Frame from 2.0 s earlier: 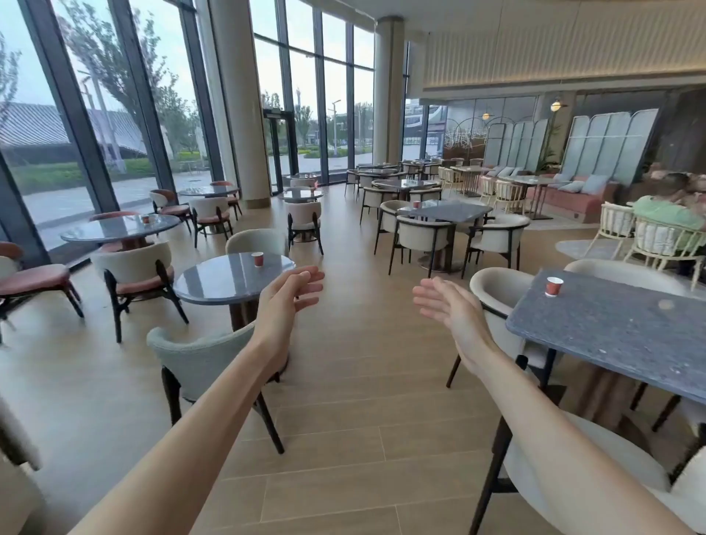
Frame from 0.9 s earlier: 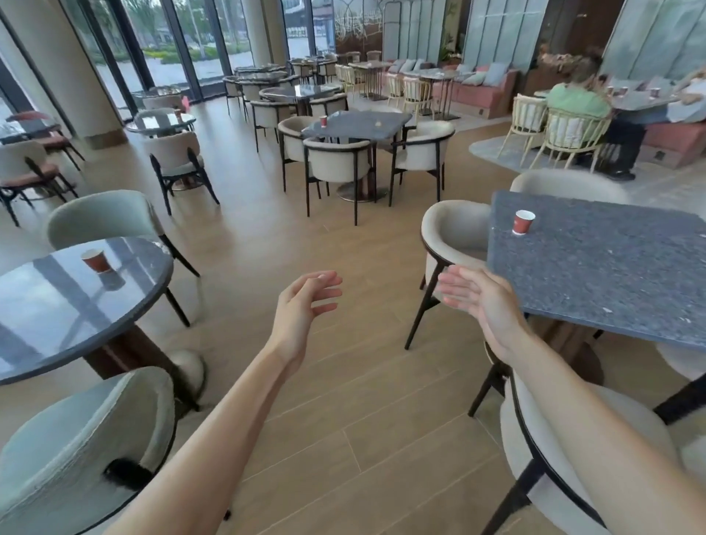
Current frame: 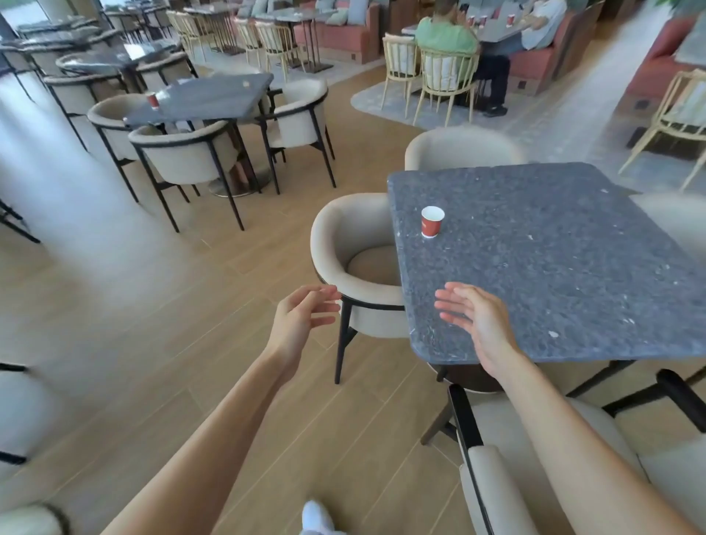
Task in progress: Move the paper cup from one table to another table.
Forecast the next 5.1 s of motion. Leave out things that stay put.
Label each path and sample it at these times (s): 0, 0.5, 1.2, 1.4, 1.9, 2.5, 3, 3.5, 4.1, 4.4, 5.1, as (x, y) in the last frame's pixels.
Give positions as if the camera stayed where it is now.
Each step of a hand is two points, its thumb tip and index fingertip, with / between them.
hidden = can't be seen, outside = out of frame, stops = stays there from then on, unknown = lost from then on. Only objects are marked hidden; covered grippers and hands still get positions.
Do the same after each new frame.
red paper cup: (431, 222) (431, 222) (431, 222) (431, 221) (424, 214) (312, 168) (112, 198) outside outside outside outside
left hand: (324, 294)/(339, 295) (346, 203)/(356, 205) (410, 201)/(416, 200) (424, 201)/(428, 203) (414, 194)/(417, 197) (303, 162)/(308, 157) (108, 202)/(88, 187) outside outside outside outside
right hand: (457, 290)/(445, 288) (431, 225)/(429, 221) (423, 216)/(443, 203) (424, 220)/(439, 201) (417, 213)/(428, 200) (307, 157)/(311, 152) (99, 190)/(104, 179) outside outside outside outside

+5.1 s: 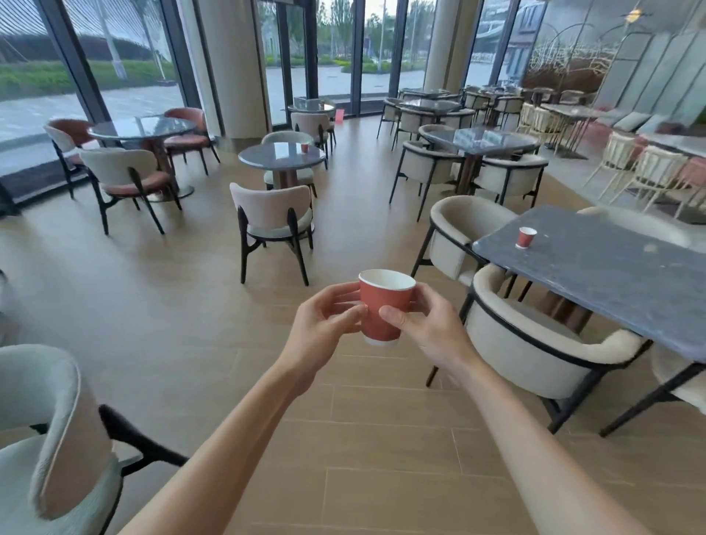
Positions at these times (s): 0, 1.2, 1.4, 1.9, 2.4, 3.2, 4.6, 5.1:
red paper cup: (385, 307) (375, 151) (373, 141) (371, 127) (364, 114) (369, 101) (382, 88) (385, 83)
left hand: (362, 309)/(362, 287) (362, 149)/(364, 143) (359, 138)/(361, 134) (354, 125)/(356, 121) (349, 111)/(350, 109) (356, 100)/(358, 97) (371, 86)/(372, 84) (374, 81)/(375, 80)
right hand: (380, 309)/(390, 285) (372, 149)/(378, 146) (370, 139)/(375, 136) (369, 125)/(373, 124) (362, 112)/(365, 112) (368, 98)/(371, 100) (381, 87)/(384, 87) (384, 81)/(387, 83)

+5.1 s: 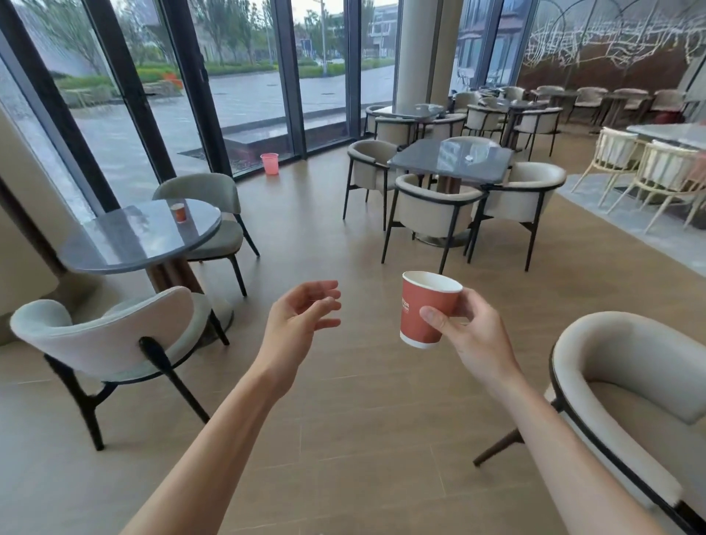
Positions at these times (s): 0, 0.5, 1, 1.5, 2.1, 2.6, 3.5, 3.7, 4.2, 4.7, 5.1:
red paper cup: (427, 309) (370, 176) (349, 142) (323, 129) (316, 110) (314, 98) (324, 84) (332, 84) (352, 81) (373, 80) (391, 82)
left hand: (328, 303)/(336, 289) (308, 174)/(314, 167) (310, 136)/(314, 131) (291, 126)/(294, 122) (294, 103)/(297, 99) (293, 95)/(295, 92) (311, 79)/(312, 76) (320, 80)/(322, 78) (340, 77)/(342, 75) (363, 75)/(365, 74) (382, 77)/(383, 77)
right hand: (423, 311)/(434, 292) (364, 173)/(377, 170) (344, 140)/(352, 137) (320, 127)/(327, 125) (314, 109)/(320, 108) (310, 95)/(316, 97) (323, 83)/(327, 82) (331, 83)/(335, 82) (350, 80)/(355, 79) (371, 80)/(376, 78) (389, 81)/(394, 80)

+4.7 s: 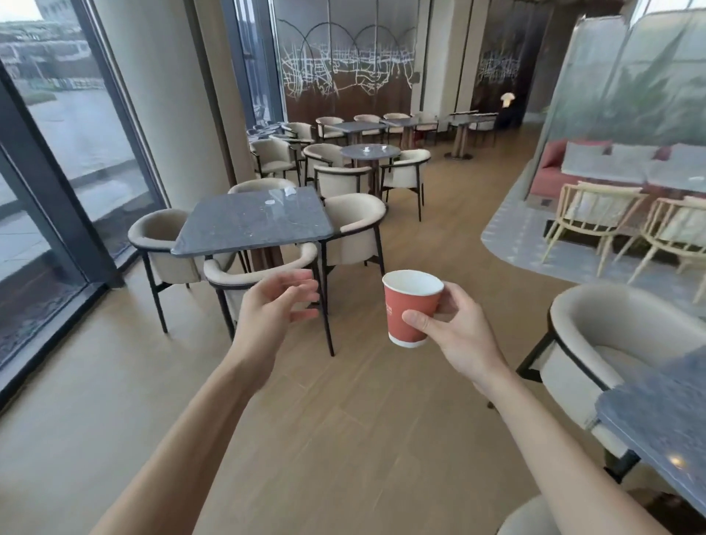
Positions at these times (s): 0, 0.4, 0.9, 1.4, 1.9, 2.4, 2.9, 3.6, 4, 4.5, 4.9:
red paper cup: (410, 308) (398, 239) (387, 181) (401, 149) (441, 141) (453, 129) (474, 113) (494, 106) (480, 105) (470, 102) (462, 97)
left hand: (301, 289)/(311, 278) (332, 226)/(339, 221) (343, 171)/(347, 168) (368, 142)/(372, 140) (415, 131)/(418, 129) (433, 124)/(435, 123) (460, 109)/(462, 108) (482, 102)/(484, 102) (470, 102)/(471, 101) (461, 100)/(462, 99) (454, 95)/(455, 94)
right hand: (404, 314)/(420, 286) (394, 241)/(407, 227) (382, 182)/(393, 173) (397, 149)/(406, 144) (438, 142)/(445, 138) (451, 128)/(457, 126) (471, 113)/(477, 111) (492, 106)/(496, 105) (479, 104)/(482, 104) (469, 102)/(471, 100) (461, 97)/(463, 95)

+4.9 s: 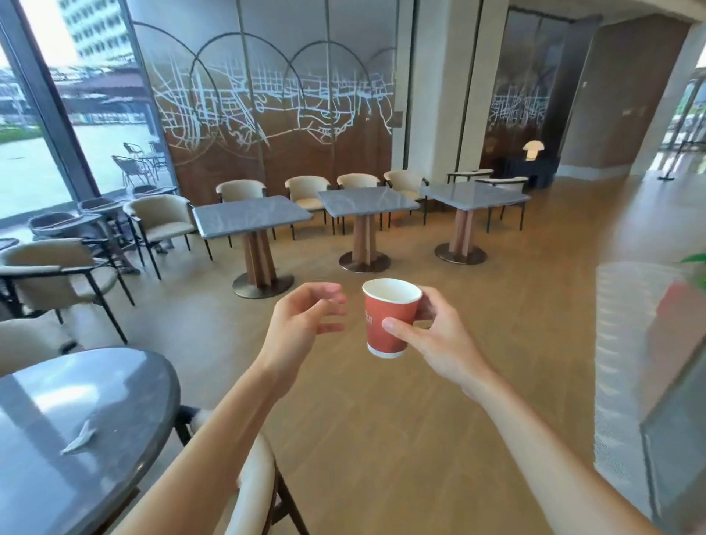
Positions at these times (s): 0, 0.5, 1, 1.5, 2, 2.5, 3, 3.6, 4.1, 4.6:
red paper cup: (389, 318) (343, 221) (315, 189) (290, 172) (257, 171) (242, 174) (230, 186) (217, 211) (218, 216) (215, 209)
left hand: (329, 304)/(338, 295) (321, 218)/(325, 214) (301, 192)/(303, 188) (280, 170)/(281, 171) (249, 172)/(251, 173) (235, 177)/(237, 177) (225, 190)/(226, 189) (213, 214)/(214, 212) (213, 217)/(214, 217) (201, 203)/(200, 203)
right hand: (381, 326)/(398, 294) (339, 228)/(347, 211) (313, 197)/(317, 183) (287, 180)/(288, 169) (255, 177)/(256, 169) (241, 181)/(241, 176) (230, 194)/(229, 190) (218, 218)/(219, 214) (221, 222)/(221, 217) (209, 204)/(209, 202)

